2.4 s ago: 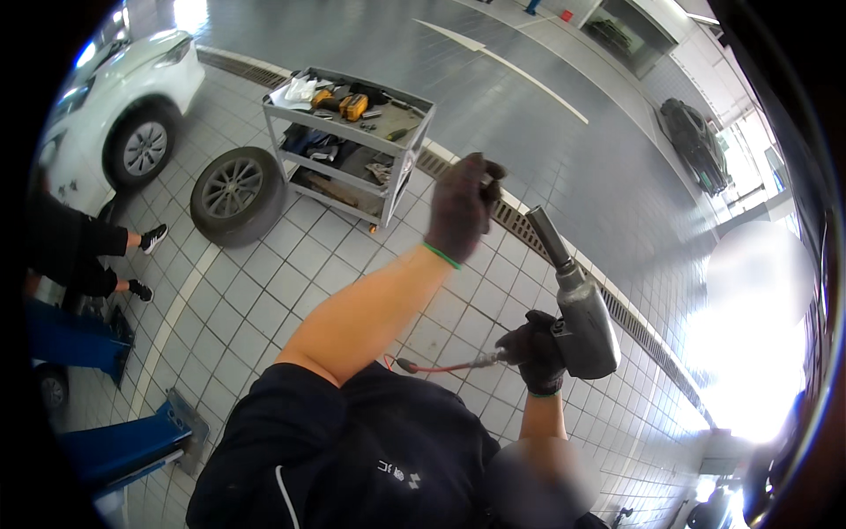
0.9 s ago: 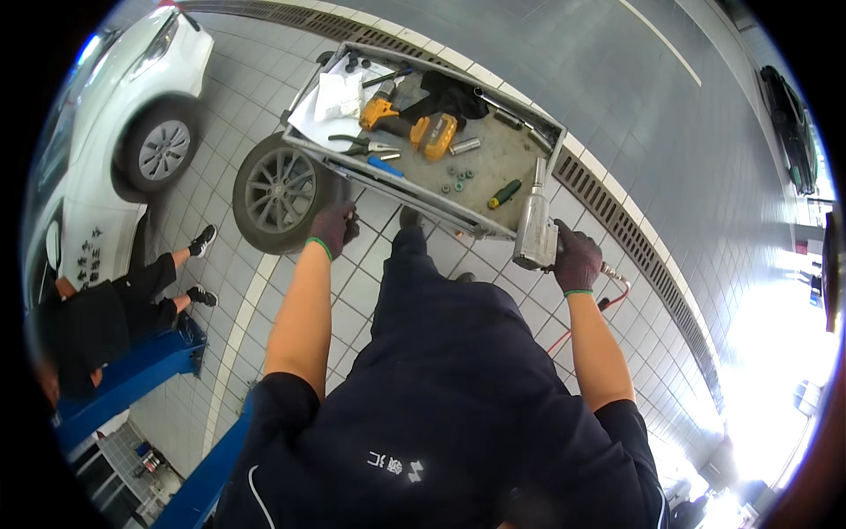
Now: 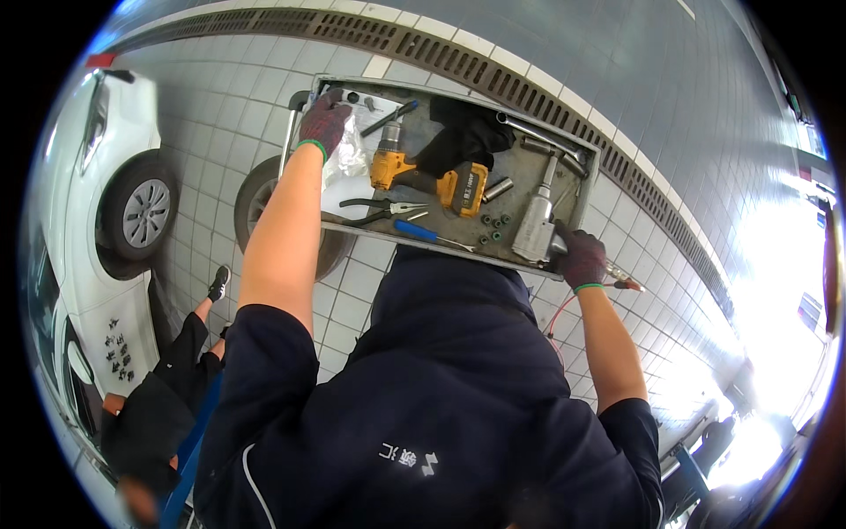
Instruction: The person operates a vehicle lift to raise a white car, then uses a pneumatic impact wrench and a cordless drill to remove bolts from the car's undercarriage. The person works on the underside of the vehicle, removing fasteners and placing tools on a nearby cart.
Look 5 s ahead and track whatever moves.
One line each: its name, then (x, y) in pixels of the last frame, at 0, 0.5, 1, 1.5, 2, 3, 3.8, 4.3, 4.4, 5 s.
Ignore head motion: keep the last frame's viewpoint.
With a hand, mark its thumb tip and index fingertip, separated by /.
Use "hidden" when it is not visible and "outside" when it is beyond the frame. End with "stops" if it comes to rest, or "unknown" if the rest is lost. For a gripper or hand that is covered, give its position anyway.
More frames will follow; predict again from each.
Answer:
silver pneumatic impact wrench: (535, 222) (534, 229) (520, 224) (479, 179) stops
yellow cordless drill: (420, 175) (420, 175) (426, 181) (479, 195) (576, 285) (546, 370) (501, 420) (529, 416) (536, 416) (553, 492)
red coiled air hose: (555, 320) (558, 324) (554, 327) hidden hidden (539, 349) stops
small white plastic bag: (346, 153) (334, 154) (330, 162) (330, 162) (330, 162) (330, 162) hidden hidden hidden hidden
left hand: (344, 108)/(342, 100) (340, 177)/(336, 164) (407, 184)/(419, 164) (448, 207)/(443, 194) (422, 218)/(422, 216) (472, 203)/(468, 191) (552, 173)/(549, 167) (546, 162)/(540, 155) (567, 184)/(565, 180) (609, 498)/(609, 495)
right hand: (564, 251)/(560, 225) (568, 254)/(563, 228) (539, 253)/(550, 228) (461, 210)/(473, 158) (540, 281)/(549, 264) (526, 370)/(539, 361) (490, 414)/(500, 416) (517, 415)/(530, 412) (523, 415)/(538, 414) (546, 492)/(558, 494)

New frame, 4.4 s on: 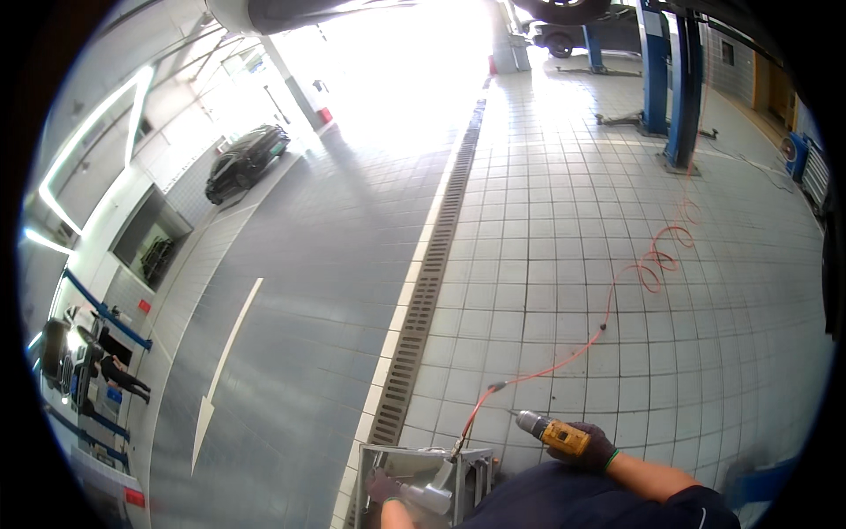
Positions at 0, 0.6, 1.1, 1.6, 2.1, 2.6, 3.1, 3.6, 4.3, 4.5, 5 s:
yellow cordless drill: (556, 435) (643, 349) (658, 297) (606, 219) (566, 152) (525, 121) (447, 51) (430, 52) (444, 40) stops
left hand: (383, 466)/(384, 464) (602, 305)/(605, 298) (627, 242)/(630, 239) (558, 143)/(578, 154) (518, 92)/(537, 95) (496, 36)/(514, 43) outside outside outside outside outside
right hand: (550, 455)/(553, 435) (645, 363)/(644, 343) (652, 303)/(652, 293) (600, 220)/(600, 205) (563, 155)/(555, 147) (523, 124)/(510, 113) (452, 52)/(435, 38) (433, 50)/(414, 39) (442, 36)/(438, 20) (444, 35)/(442, 15) (444, 41)/(435, 24)

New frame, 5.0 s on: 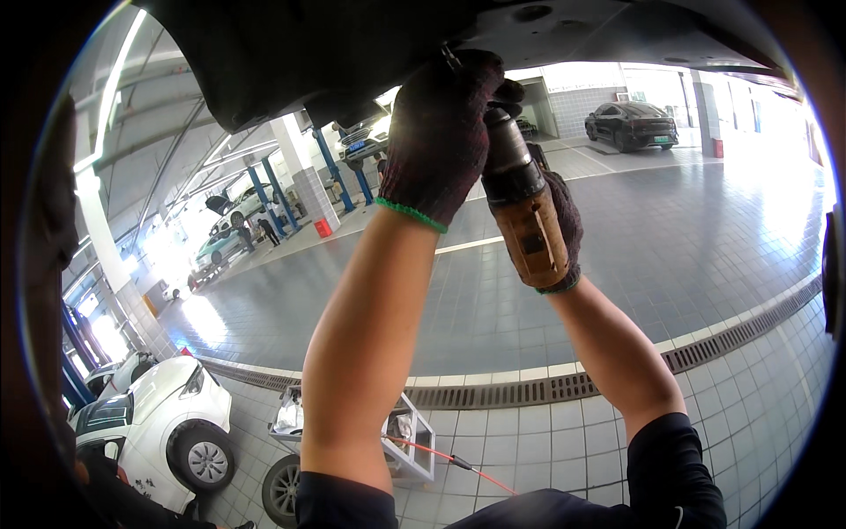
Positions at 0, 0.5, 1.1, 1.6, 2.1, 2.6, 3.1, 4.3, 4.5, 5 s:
yellow cordless drill: (524, 208) (516, 212) (520, 214) (542, 228) (591, 220) (576, 207) (575, 202) (582, 211) (594, 212) (660, 268)
left hand: (495, 66)/(501, 70) (490, 67)/(497, 69) (447, 54)/(462, 48) (454, 61)/(487, 66) (487, 104)/(493, 83) (521, 84)/(539, 67) (530, 76)/(547, 65) (540, 79)/(558, 37) (529, 80)/(530, 26) (494, 115)/(524, 113)
right hand: (492, 212)/(506, 170) (484, 216)/(498, 185) (501, 219)/(515, 178) (526, 230)/(540, 182) (562, 223)/(577, 180) (547, 209)/(566, 164) (547, 207)/(566, 163) (560, 203)/(568, 178) (578, 213)/(590, 174) (646, 275)/(658, 234)

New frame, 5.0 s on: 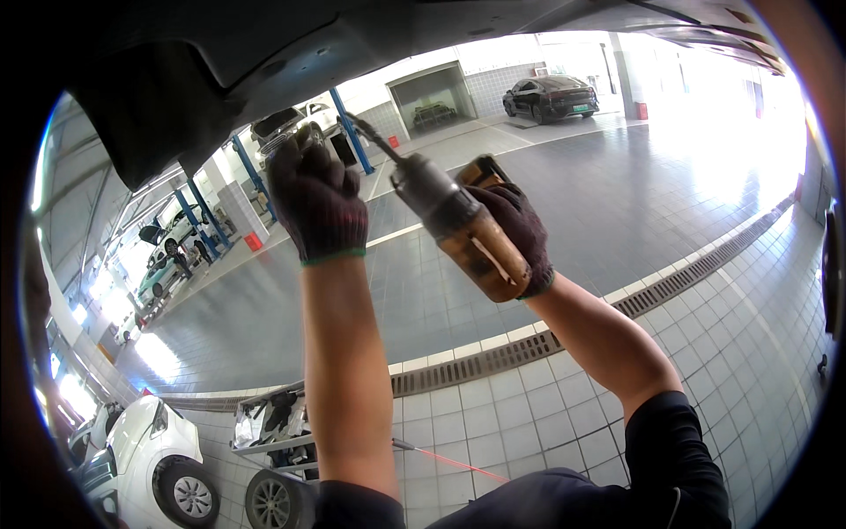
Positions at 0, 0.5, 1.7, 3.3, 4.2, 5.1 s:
yellow cordless drill: (465, 231) (612, 225) (607, 152) (607, 134) (629, 160) (755, 155)
left hand: (285, 139)/(309, 130) (481, 141)/(484, 119) (620, 43)/(610, 39) (632, 29)/(626, 18) (596, 39)/(609, 24) (722, 84)/(725, 88)
right hand: (452, 240)/(454, 200) (600, 215)/(597, 197) (588, 155)/(595, 120) (587, 134)/(592, 109) (621, 158)/(629, 126) (746, 153)/(753, 135)

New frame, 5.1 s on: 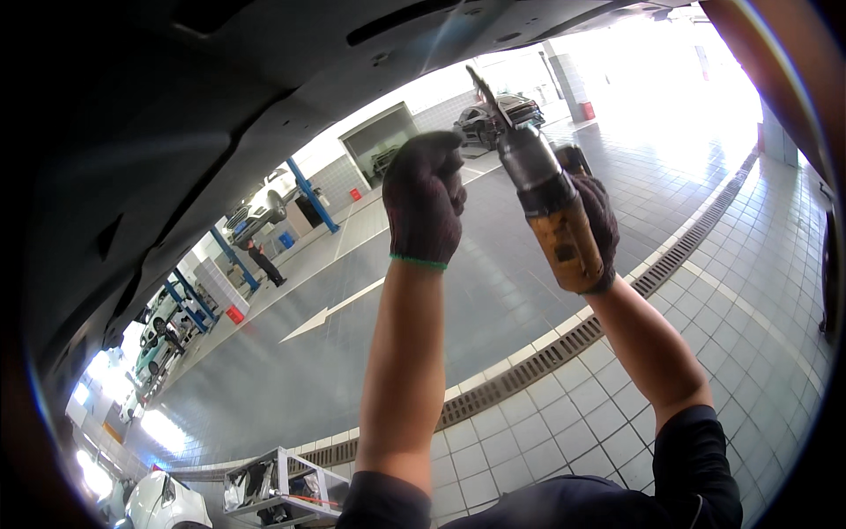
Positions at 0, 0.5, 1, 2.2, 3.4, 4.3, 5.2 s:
yellow cordless drill: (555, 214) (555, 167) (551, 162) (551, 155) (587, 289) (598, 474) (431, 510)
left hand: (428, 138)/(449, 135) (520, 50)/(523, 52) (497, 47)/(521, 42) (516, 47)/(524, 32) (462, 236)/(471, 231) outside outside
right hand: (535, 218)/(545, 180) (536, 165)/(546, 135) (529, 168)/(537, 138) (504, 178)/(499, 154) (571, 302)/(571, 282) (596, 488)/(600, 477) (430, 521)/(439, 514)

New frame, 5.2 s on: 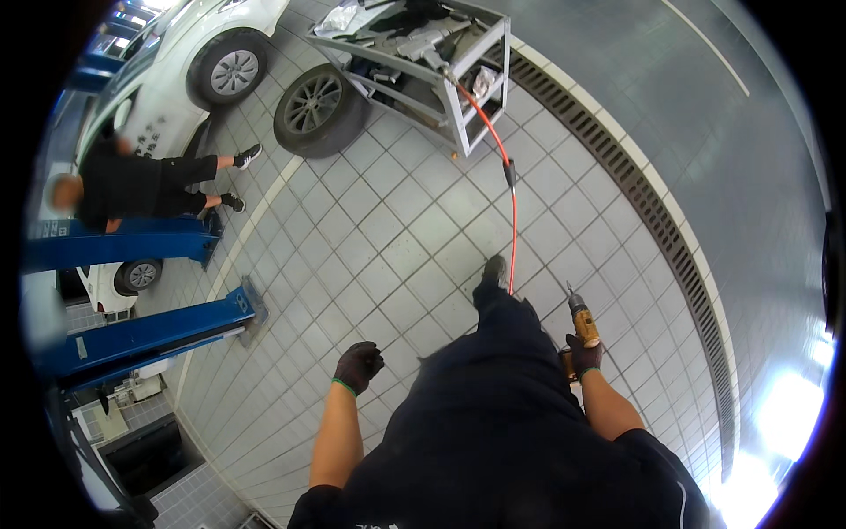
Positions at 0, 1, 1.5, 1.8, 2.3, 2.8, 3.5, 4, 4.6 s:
yellow cordless drill: (582, 328) (535, 149) (476, 84) (448, 42) (427, 42) (463, 82) (451, 72) (478, 157) (561, 328)
left hand: (373, 345)/(373, 344) (374, 19)/(373, 21) (384, 18)/(390, 22) outside/(421, 3) (386, 19)/(389, 24) (370, 24)/(371, 21) (431, 10)/(439, 11) (489, 56)/(501, 60) (643, 245)/(649, 252)
right hand: (569, 338)/(578, 336) (511, 150)/(522, 157) (458, 85)/(470, 88) (432, 51)/(443, 41) (416, 49)/(426, 40) (444, 89)/(456, 82) (434, 77)/(445, 67) (459, 154)/(482, 142) (552, 303)/(566, 300)

